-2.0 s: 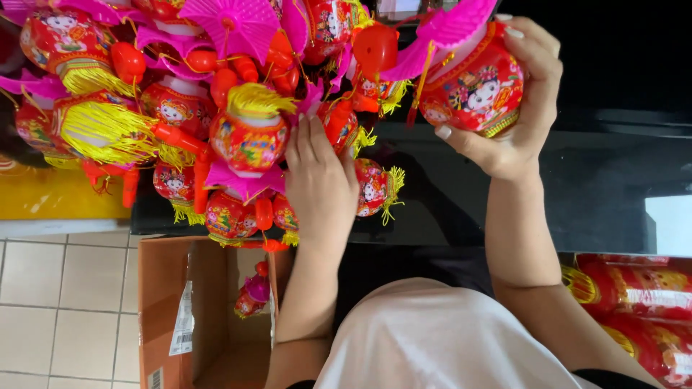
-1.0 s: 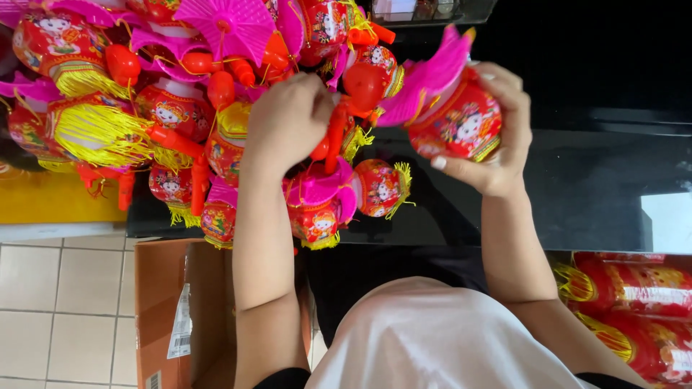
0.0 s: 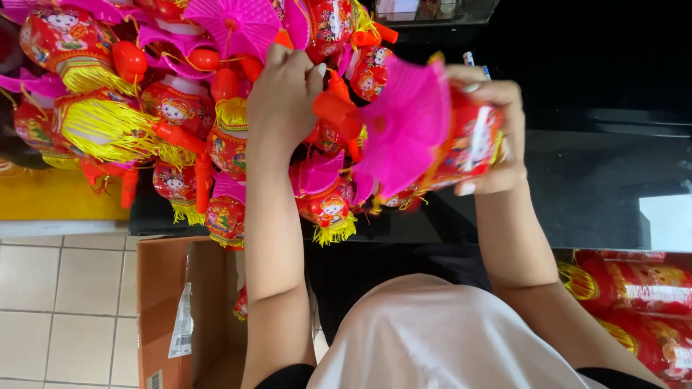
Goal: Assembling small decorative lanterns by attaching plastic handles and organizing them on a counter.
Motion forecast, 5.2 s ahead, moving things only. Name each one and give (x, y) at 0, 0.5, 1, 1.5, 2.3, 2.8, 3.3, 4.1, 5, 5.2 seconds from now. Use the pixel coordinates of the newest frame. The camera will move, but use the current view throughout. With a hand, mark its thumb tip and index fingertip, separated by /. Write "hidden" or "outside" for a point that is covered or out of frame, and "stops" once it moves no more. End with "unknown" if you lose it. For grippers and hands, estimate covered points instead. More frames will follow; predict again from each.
red lantern with pink roof: (449, 132) (618, 100) (636, 122) (614, 139) (522, 114) (499, 120) (498, 124) (491, 115) (463, 88) (482, 103)
red plastic tube handle: (350, 135) (430, 108) (482, 120) (483, 112) (470, 117) (455, 124) (453, 134) (446, 130) (431, 129) (445, 134)
red lantern with pink roof: (230, 148) (259, 156) (273, 160) stops
red lantern with pink roof: (402, 198) (402, 198) (379, 167) (374, 174) stops
left hand: (317, 63)/(308, 83) (359, 89)/(316, 44) (411, 185)/(411, 162) (514, 182)/(494, 143) (529, 152)/(502, 82) (510, 145)/(478, 99) (502, 138)/(486, 112) (490, 142)/(473, 104) (477, 119)/(453, 85) (486, 124)/(461, 89)
right hand: (460, 188)/(473, 96) (617, 176)/(609, 64) (663, 172)/(633, 92) (585, 173)/(570, 117) (508, 150)/(504, 110) (469, 162)/(475, 125) (478, 164)/(482, 125) (472, 146)/(486, 156) (489, 141)/(481, 143) (515, 146)/(507, 102)

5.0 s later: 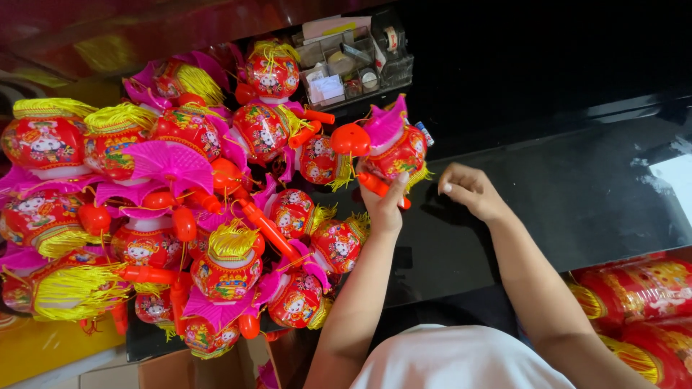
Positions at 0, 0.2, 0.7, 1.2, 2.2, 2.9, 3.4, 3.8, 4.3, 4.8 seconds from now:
red lantern with pink roof: (396, 151) (418, 158) (442, 169) (454, 170) (432, 170) (421, 166) (414, 186) (422, 254) (438, 229) (405, 211)
red plastic tube handle: (383, 189) (395, 192) (404, 190) (406, 187) (399, 185) (401, 201) (456, 198) (524, 211) (510, 178) (465, 180)
left hand: (415, 176)/(388, 150) (424, 179)/(394, 152) (439, 184)/(425, 160) (440, 188)/(421, 151) (446, 193)/(401, 147) (435, 183)/(392, 162) (448, 248)/(436, 208) (439, 274)/(372, 223) (448, 258)/(422, 193) (397, 222)/(388, 195)
right hand: (441, 186)/(435, 187) (461, 189)/(445, 148) (447, 198)/(434, 158) (449, 201)/(457, 143) (429, 199)/(431, 199) (419, 215)/(422, 204) (459, 217)/(468, 192) (529, 232)/(520, 192) (526, 193)/(499, 177) (473, 188)/(454, 167)

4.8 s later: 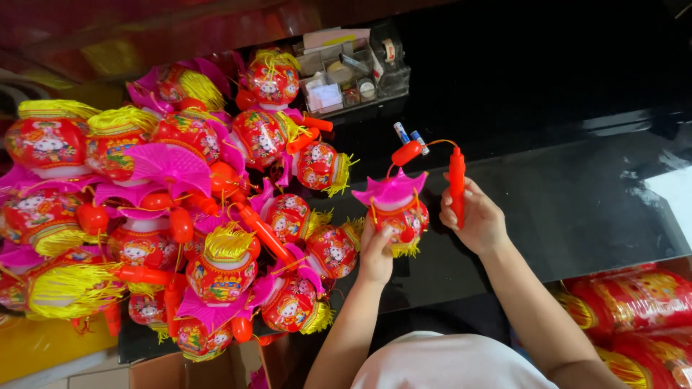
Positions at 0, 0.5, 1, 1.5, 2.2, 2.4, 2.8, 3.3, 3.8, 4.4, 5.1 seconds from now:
red lantern with pink roof: (398, 216) (395, 216) (387, 209) (387, 206) (365, 199) stops
red plastic tube handle: (457, 187) (449, 188) (442, 192) (448, 177) (440, 179) (447, 175) (440, 194) (442, 191) (443, 193) (442, 188) (454, 189)
left hand: (390, 227)/(383, 201) (399, 229)/(376, 204) (412, 220)/(365, 199) (423, 243)/(361, 226) (462, 275)/(450, 250) (450, 222)/(418, 193) (424, 166)/(428, 156) (439, 167)/(449, 161) (440, 171)/(447, 165) (431, 172)/(437, 165) (428, 170)/(435, 164)
right hand: (465, 195)/(448, 174) (453, 191)/(445, 179) (441, 197)/(438, 176) (439, 188)/(445, 175) (441, 186)/(429, 187) (448, 186)/(447, 176) (444, 185)/(431, 190) (443, 185)/(435, 191) (445, 187)/(435, 191) (458, 207)/(453, 214) (471, 200)/(472, 214)

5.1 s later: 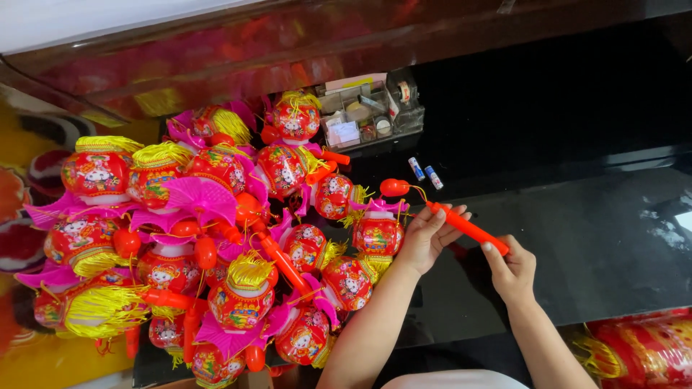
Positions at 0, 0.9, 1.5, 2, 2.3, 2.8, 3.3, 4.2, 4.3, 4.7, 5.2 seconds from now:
red plastic tube handle: (469, 229) (469, 226) (468, 226) (469, 227) (468, 225) (467, 218) (432, 218) stops
left hand: (443, 210)/(449, 204) (440, 207)/(447, 201) (442, 207)/(446, 202) (444, 208)/(447, 204) (442, 206)/(447, 204) (432, 203)/(443, 213) (421, 206)/(440, 211) (424, 205)/(431, 210) (425, 205)/(430, 210) (425, 204)/(436, 213) (422, 201)/(435, 211)
right hand: (487, 241)/(488, 255) (489, 239)/(489, 248) (487, 238)/(484, 247) (492, 236)/(488, 253) (494, 234)/(490, 251) (485, 230)/(488, 235) (472, 205)/(471, 206) (417, 190)/(410, 171) (410, 195)/(410, 166) (417, 179)/(410, 168) (431, 180)/(419, 152)

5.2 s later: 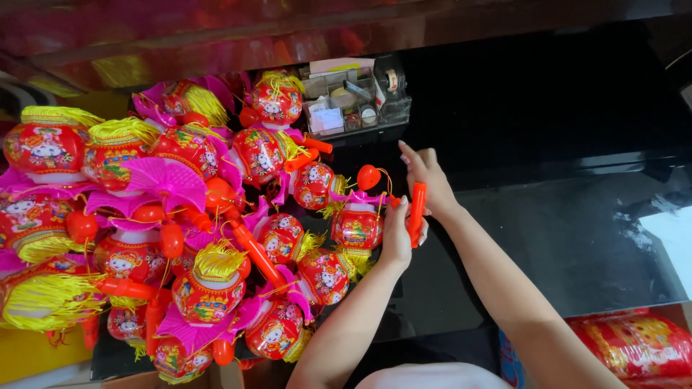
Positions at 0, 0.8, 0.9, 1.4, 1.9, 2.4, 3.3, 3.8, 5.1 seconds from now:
blue and white battery: (415, 172) (415, 172) (415, 172) (415, 172) (415, 172) (422, 172) (434, 174) hidden hidden
right hand: (414, 173)/(403, 144) (409, 176)/(412, 163) (416, 169)/(419, 156) (421, 170)/(426, 158) (403, 187)/(412, 163) (425, 196)/(425, 180) (433, 167)/(432, 156) (414, 195)/(406, 182) (414, 201)/(405, 196)

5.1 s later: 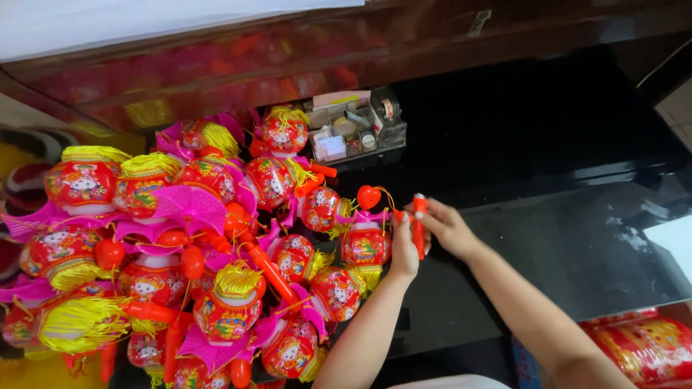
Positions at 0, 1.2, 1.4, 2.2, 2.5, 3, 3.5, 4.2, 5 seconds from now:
red plastic tube handle: (418, 227) (432, 222) (433, 221) (432, 226) (432, 226) (435, 229) (438, 234) (427, 222) (436, 235)
left hand: (404, 212)/(413, 215) (423, 207)/(415, 204) (425, 209)/(418, 204) (423, 209)/(418, 199) (419, 209)/(412, 197) (420, 207)/(418, 197) (416, 208)/(419, 198) (416, 208)/(414, 198) (413, 210)/(415, 205)
right hand: (416, 215)/(408, 211) (424, 228)/(427, 212) (434, 221)/(428, 218) (431, 221)/(423, 218) (430, 218)/(426, 213) (429, 219)/(420, 216) (431, 216)/(420, 220) (424, 223)/(422, 223) (429, 220)/(423, 232)

